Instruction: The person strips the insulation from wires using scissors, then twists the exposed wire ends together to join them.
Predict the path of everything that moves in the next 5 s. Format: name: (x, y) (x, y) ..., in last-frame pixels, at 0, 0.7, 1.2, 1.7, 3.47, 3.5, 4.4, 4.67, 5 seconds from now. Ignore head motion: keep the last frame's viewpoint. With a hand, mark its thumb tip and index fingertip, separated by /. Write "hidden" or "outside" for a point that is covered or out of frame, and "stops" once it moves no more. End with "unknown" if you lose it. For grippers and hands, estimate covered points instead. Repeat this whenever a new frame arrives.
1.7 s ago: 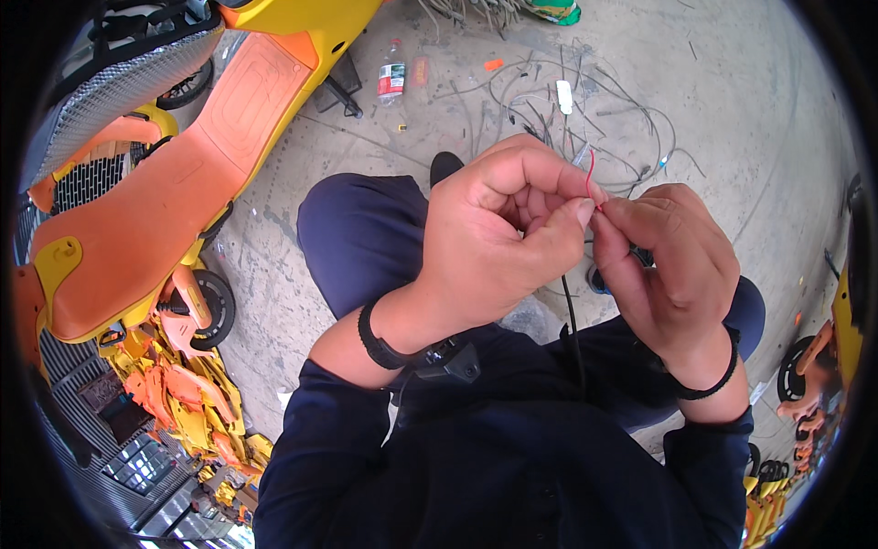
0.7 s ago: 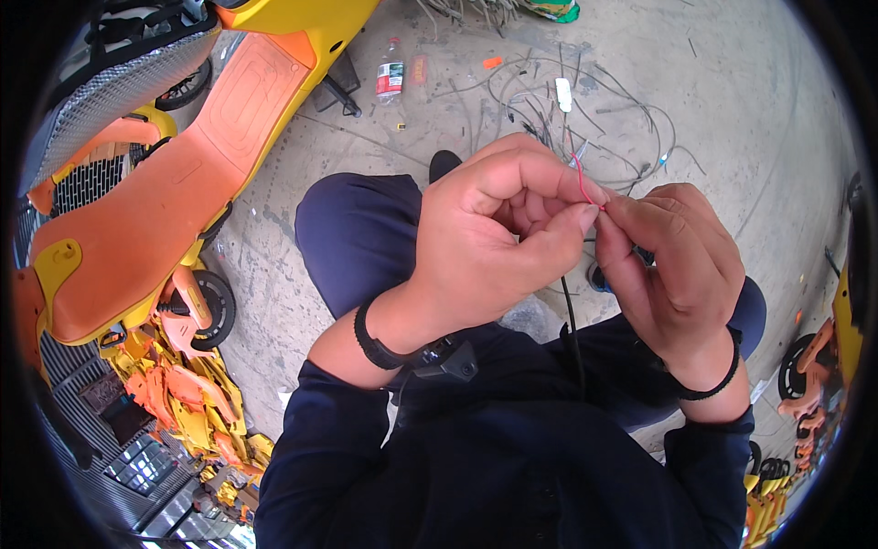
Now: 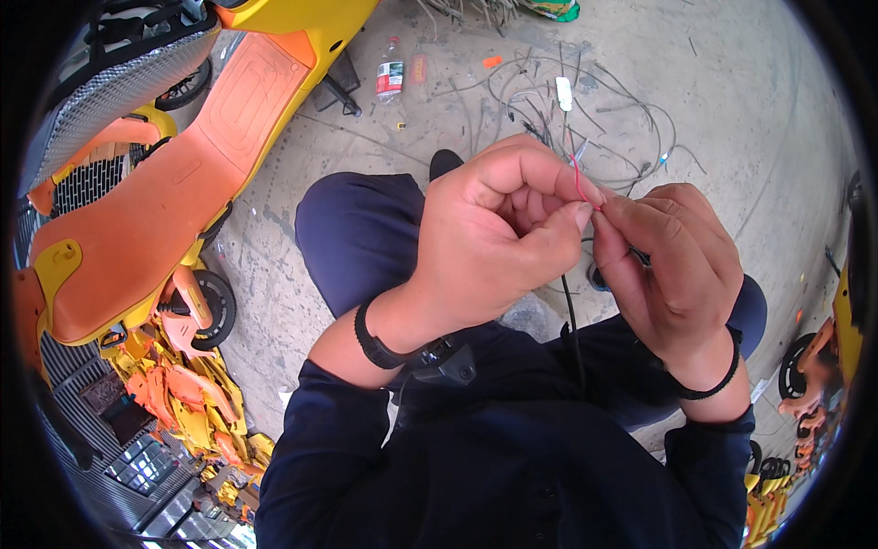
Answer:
thin red wire with black connector: (579, 184) (583, 183) (607, 186) (600, 188) (590, 203) (591, 206) (636, 152) (684, 128) (739, 145)
left hand: (580, 213)/(584, 204) (565, 204)/(571, 194) (570, 206)/(578, 187) (574, 214)/(583, 194) (591, 217)/(588, 198) (594, 220)/(591, 202) (336, 81)/(386, 81) (268, 102)/(307, 96) (209, 105)/(233, 100)
right hand: (601, 226)/(616, 201) (607, 221)/(608, 212) (613, 223)/(610, 227) (606, 226)/(604, 224) (616, 214)/(622, 207) (617, 210)/(623, 204) (697, 155)/(678, 190) (744, 146)/(719, 161) (793, 178)/(780, 188)

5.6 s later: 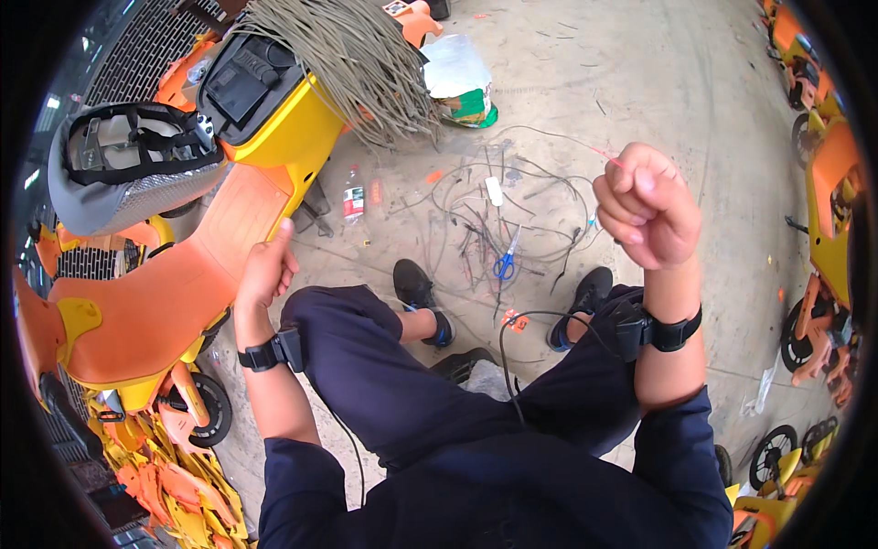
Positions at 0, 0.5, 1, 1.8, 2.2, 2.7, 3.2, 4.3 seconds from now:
thin red wire with black connector: (604, 155) (528, 225) (524, 218) (517, 201) (518, 204) (510, 214) (503, 209) (499, 206)
left hand: (283, 218)/(295, 260) (512, 233)/(516, 204) (510, 224)/(510, 207) (497, 220)/(500, 201) (496, 228)/(502, 206) (492, 226)/(494, 216) (487, 218)/(496, 210) (491, 228)/(499, 209)
right hand: (645, 174)/(627, 184) (544, 236)/(541, 228) (537, 232)/(531, 229) (524, 231)/(516, 215) (526, 231)/(516, 215) (523, 220)/(515, 200) (527, 209)/(522, 185) (519, 219)/(515, 204)

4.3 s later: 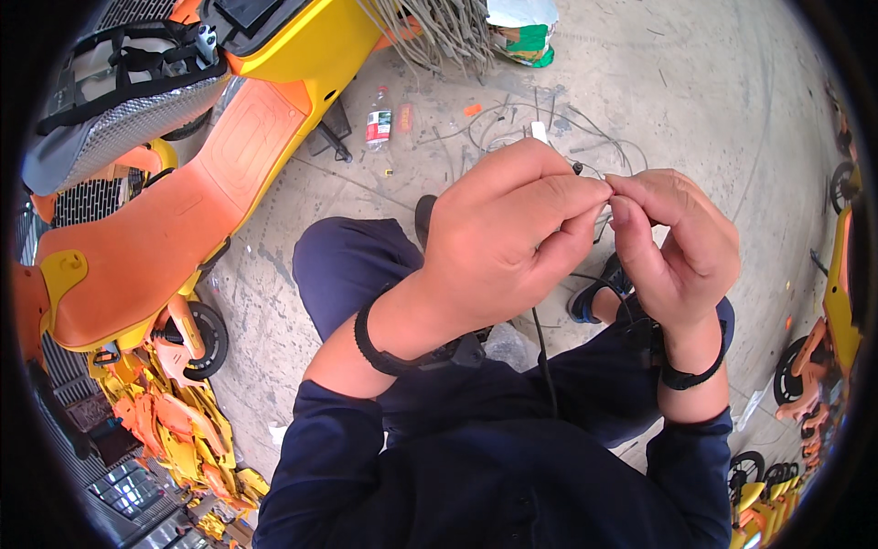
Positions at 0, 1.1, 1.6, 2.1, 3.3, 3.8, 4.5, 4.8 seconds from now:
thin red wire with black connector: (599, 178) (602, 193) (592, 197) (599, 201) stops
left hand: (581, 203)/(603, 186) (578, 200)/(594, 184) (555, 216)/(580, 194) (556, 223)/(588, 197) stops
right hand: (617, 201)/(623, 183) (614, 201)/(624, 183) (597, 209)/(605, 201) (606, 212)/(610, 212) (610, 213)/(612, 212) (608, 209)/(602, 211) (609, 204)/(610, 204) (604, 210)/(616, 211)

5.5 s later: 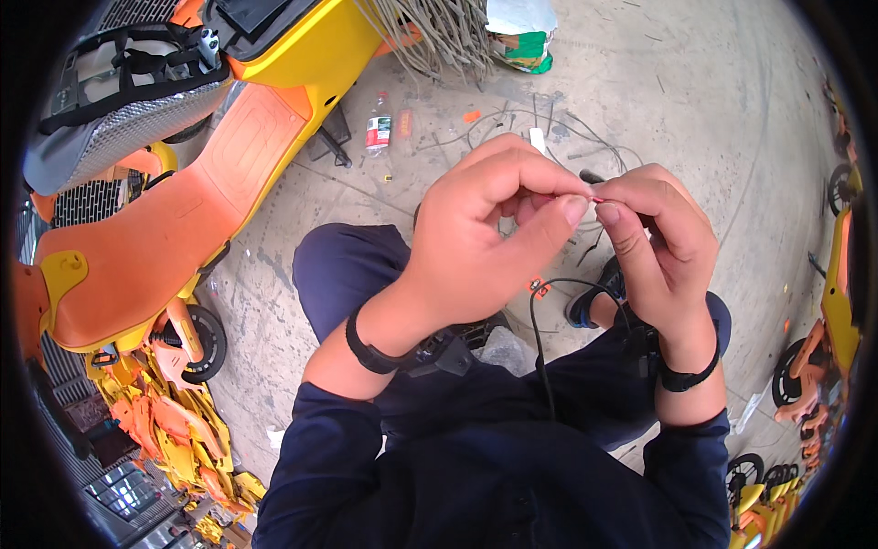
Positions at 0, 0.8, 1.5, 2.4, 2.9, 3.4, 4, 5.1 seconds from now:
thin red wire with black connector: (597, 199) (608, 200) (566, 201) (584, 203) (589, 219) (577, 180) (572, 184) (580, 187)
left hand: (568, 206)/(579, 189) (541, 218)/(547, 210) (527, 202)/(539, 189) (547, 208)/(565, 193) (558, 223)/(569, 221) (567, 198)/(571, 195) (558, 202)/(566, 194) (564, 206)/(572, 195)
right hand: (602, 208)/(601, 199) (651, 192)/(640, 201) (590, 205)/(573, 203) (604, 196)/(593, 209) (605, 202)/(596, 216) (609, 185)/(613, 171) (579, 197)/(583, 180) (585, 187)/(593, 184)

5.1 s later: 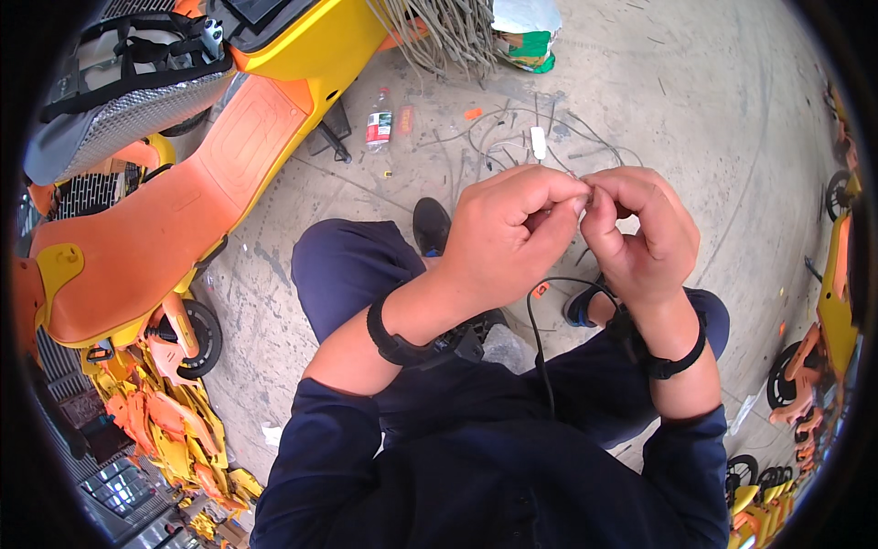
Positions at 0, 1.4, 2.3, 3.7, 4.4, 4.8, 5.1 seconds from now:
thin red wire with black connector: (587, 187) (572, 165) (583, 186) (563, 218) (573, 198) (566, 197) (561, 205)
left hand: (571, 205)/(579, 194) (574, 193)/(579, 176) (562, 215)/(577, 204) (547, 216)/(557, 201) (560, 207)/(562, 192) (551, 209)/(557, 197) (542, 204)/(546, 193)
right hand: (592, 187)/(600, 183) (588, 193)/(590, 183) (587, 208)/(600, 215) (572, 227)/(561, 231) (585, 220)/(583, 203) (573, 225)/(576, 211) (575, 229)/(572, 215)

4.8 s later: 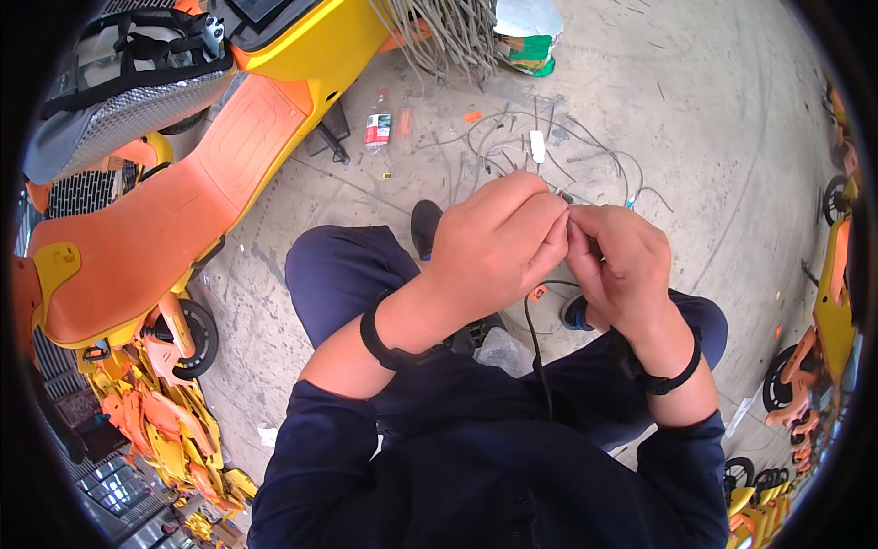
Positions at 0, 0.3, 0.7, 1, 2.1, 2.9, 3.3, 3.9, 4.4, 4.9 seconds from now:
thin red wire with black connector: (568, 203) (563, 211) (577, 215) (579, 229) (576, 211) (580, 211) (572, 219) (591, 222) (580, 213) (601, 181)
left hand: (553, 214)/(559, 203) (544, 210)/(549, 199) (560, 224)/(565, 211) (556, 228)/(575, 217) (560, 222)/(569, 212) (562, 223)/(567, 211) (561, 222)/(562, 213) (568, 237)/(572, 212) (569, 221)/(565, 212) (539, 217)/(542, 208)
right hand: (574, 231)/(578, 217) (577, 235)/(574, 221) (594, 222)/(587, 214) (602, 227)/(590, 241) (581, 239)/(586, 235) (584, 237)/(589, 228) (581, 240)/(585, 231) (612, 222)/(604, 224) (591, 222)/(591, 224) (645, 162)/(631, 182)

